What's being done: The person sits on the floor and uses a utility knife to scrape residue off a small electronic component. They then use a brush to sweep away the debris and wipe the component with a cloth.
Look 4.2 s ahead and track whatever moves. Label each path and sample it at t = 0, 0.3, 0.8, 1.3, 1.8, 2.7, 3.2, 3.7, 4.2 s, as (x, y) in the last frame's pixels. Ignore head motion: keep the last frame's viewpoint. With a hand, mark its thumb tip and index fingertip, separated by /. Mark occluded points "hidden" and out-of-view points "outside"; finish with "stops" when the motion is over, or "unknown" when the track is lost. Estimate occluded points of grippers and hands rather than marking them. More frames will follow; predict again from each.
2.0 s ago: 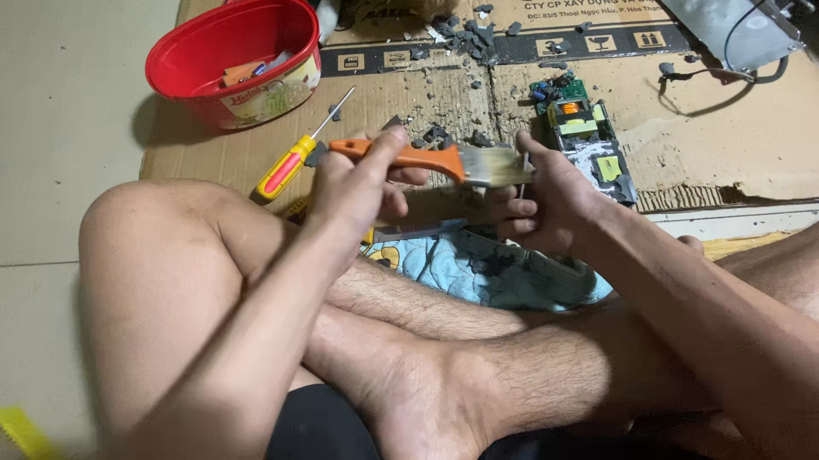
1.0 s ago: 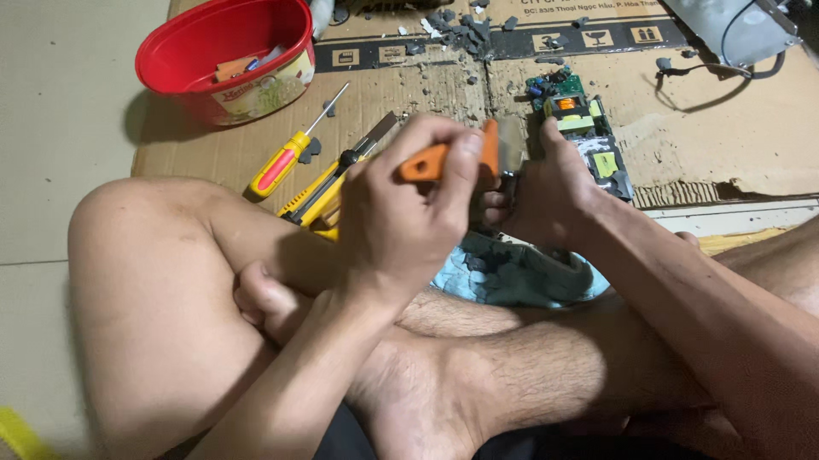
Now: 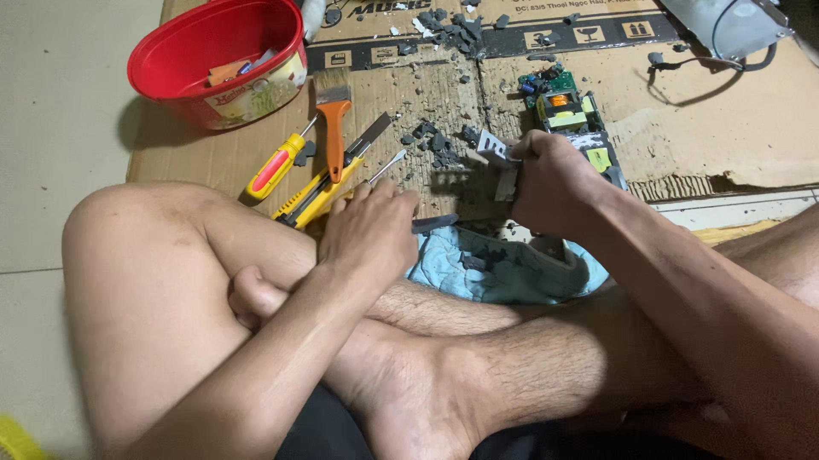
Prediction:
small slotted metal bracket: (500, 158) (490, 157) (489, 183) (491, 186) (506, 158) (511, 171) (510, 156) (508, 163) (519, 157)
yellow-handled knife: (422, 224) (410, 223) (406, 151) (424, 128) (484, 146) (466, 159) (407, 243) (401, 247) (442, 245)
left hand: (408, 237)/(415, 215) (392, 221)/(396, 203) (385, 163)/(394, 159) (418, 142)/(427, 136) (480, 151)/(493, 158) (476, 161)/(476, 142) (450, 146)/(449, 141) (469, 162)/(477, 147) (490, 150)/(485, 135)
right hand: (517, 139)/(497, 141) (505, 141)/(501, 152) (495, 162)/(511, 192) (483, 201)/(505, 191) (478, 165)/(509, 178) (487, 179)/(512, 183) (493, 164)/(514, 181) (489, 171)/(512, 181) (498, 162)/(530, 176)

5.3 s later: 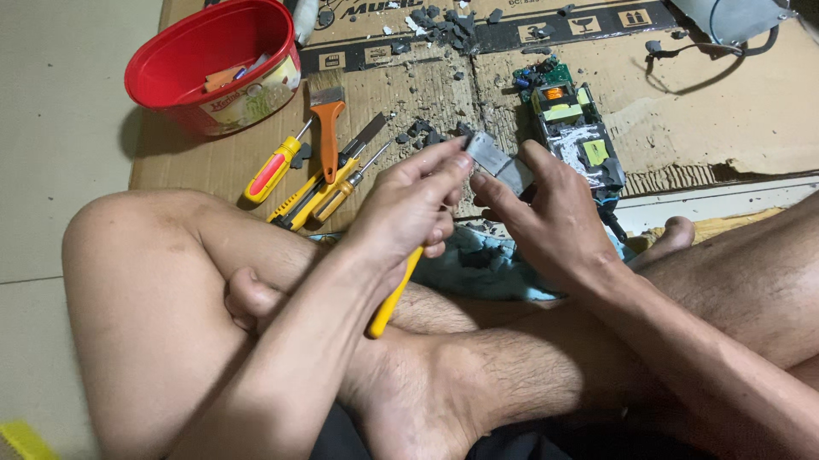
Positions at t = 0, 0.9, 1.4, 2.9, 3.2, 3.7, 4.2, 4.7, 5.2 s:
small slotted metal bracket: (499, 162) (521, 164) (518, 174) (525, 161) (526, 159) (525, 156) (524, 154) (506, 155) (493, 145)
yellow-handled knife: (420, 245) (407, 237) (406, 236) (414, 249) (418, 246) (422, 245) (423, 244) (416, 224) (392, 215)
left hand: (465, 161)/(469, 144) (470, 185)/(486, 153) (467, 181)/(478, 184) (478, 189)/(484, 156) (479, 183)/(487, 152) (474, 178)/(480, 147) (471, 171)/(483, 146) (442, 159)/(457, 179) (438, 186)/(445, 189)
right hand: (485, 173)/(509, 180) (523, 191)/(540, 173) (525, 202)/(557, 190) (520, 188)/(544, 184) (520, 184)/(548, 178) (516, 178)/(542, 178) (518, 180)/(547, 180) (528, 157)/(527, 166) (503, 162)/(503, 172)

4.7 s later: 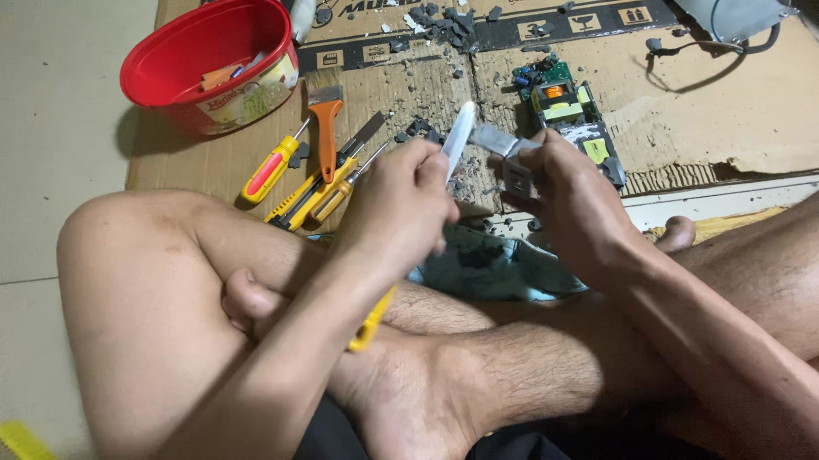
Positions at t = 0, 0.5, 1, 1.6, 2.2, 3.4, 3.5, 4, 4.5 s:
small slotted metal bracket: (507, 153) (494, 143) (488, 151) (487, 151) (477, 162) (483, 163) (483, 163) (482, 162) (478, 157)
yellow-handled knife: (416, 224) (391, 214) (430, 191) (376, 221) (314, 204) (348, 207) stops
small amber-handled screwdriver: (348, 185) (348, 185) (348, 185) (348, 185) (348, 185) (470, 178) (474, 174) (467, 171) (449, 167)
left hand: (442, 157)/(457, 178) (437, 185)/(445, 187) (457, 182)/(451, 207) (447, 187)/(434, 203) (367, 184)/(357, 195) (466, 196)/(474, 195) (469, 200)/(470, 190) (465, 197)/(476, 194) (470, 197)/(478, 181)
right hand: (529, 155)/(528, 164) (504, 161)/(504, 171) (499, 167)/(505, 182) (495, 159)/(503, 175) (482, 165)/(489, 167) (489, 159)/(489, 170) (490, 157)/(490, 168) (495, 160)/(495, 177) (489, 155)/(489, 171)

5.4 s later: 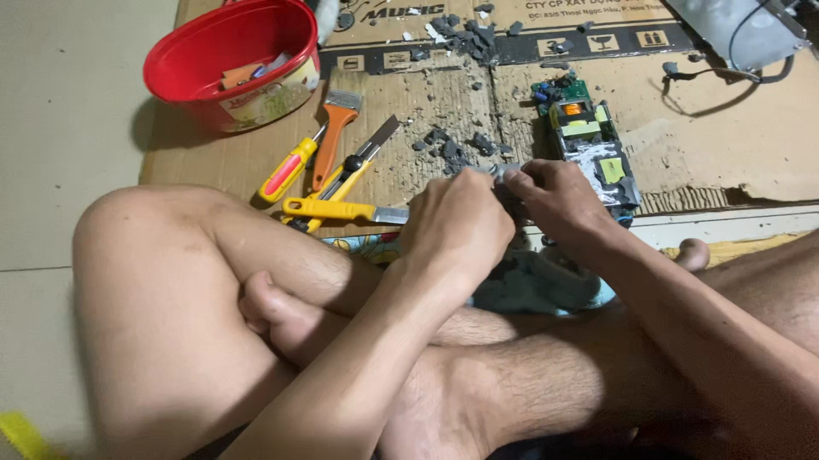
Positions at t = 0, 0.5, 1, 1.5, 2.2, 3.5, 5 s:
small slotted metal bracket: (503, 172) (505, 173) (510, 173) (504, 166) (506, 173) (491, 193) (506, 200)
small amber-handled screwdriver: (493, 179) (487, 183) (453, 169) (440, 207) (443, 192) (454, 210) hidden
left hand: (486, 197)/(493, 196) (477, 195)/(496, 195) (444, 183)/(449, 175) (447, 212)/(447, 198) (437, 195)/(442, 193) (446, 210)/(453, 224) (489, 242)/(496, 224)
right hand: (505, 171)/(505, 189) (512, 177)/(514, 192) (526, 151)/(530, 168) (533, 148)/(513, 170) (534, 157)/(526, 175) (504, 187)/(495, 208) (505, 214)/(524, 214)

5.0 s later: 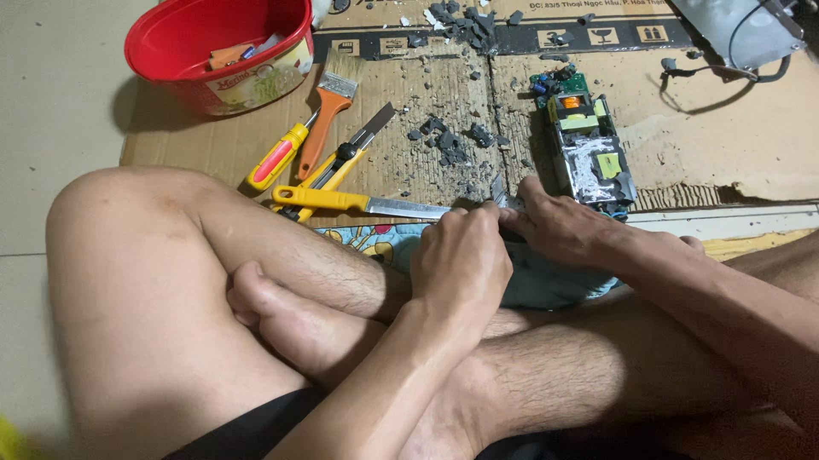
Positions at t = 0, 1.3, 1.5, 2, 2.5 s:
left hand: (487, 239)/(494, 221) (513, 249)/(498, 243) (501, 247)/(495, 244) (493, 247)/(488, 235) (493, 245)/(491, 240)
right hand: (502, 211)/(520, 211) (509, 223)/(521, 211) (510, 221)/(521, 210) (503, 217)/(523, 209) (512, 228)/(522, 216)

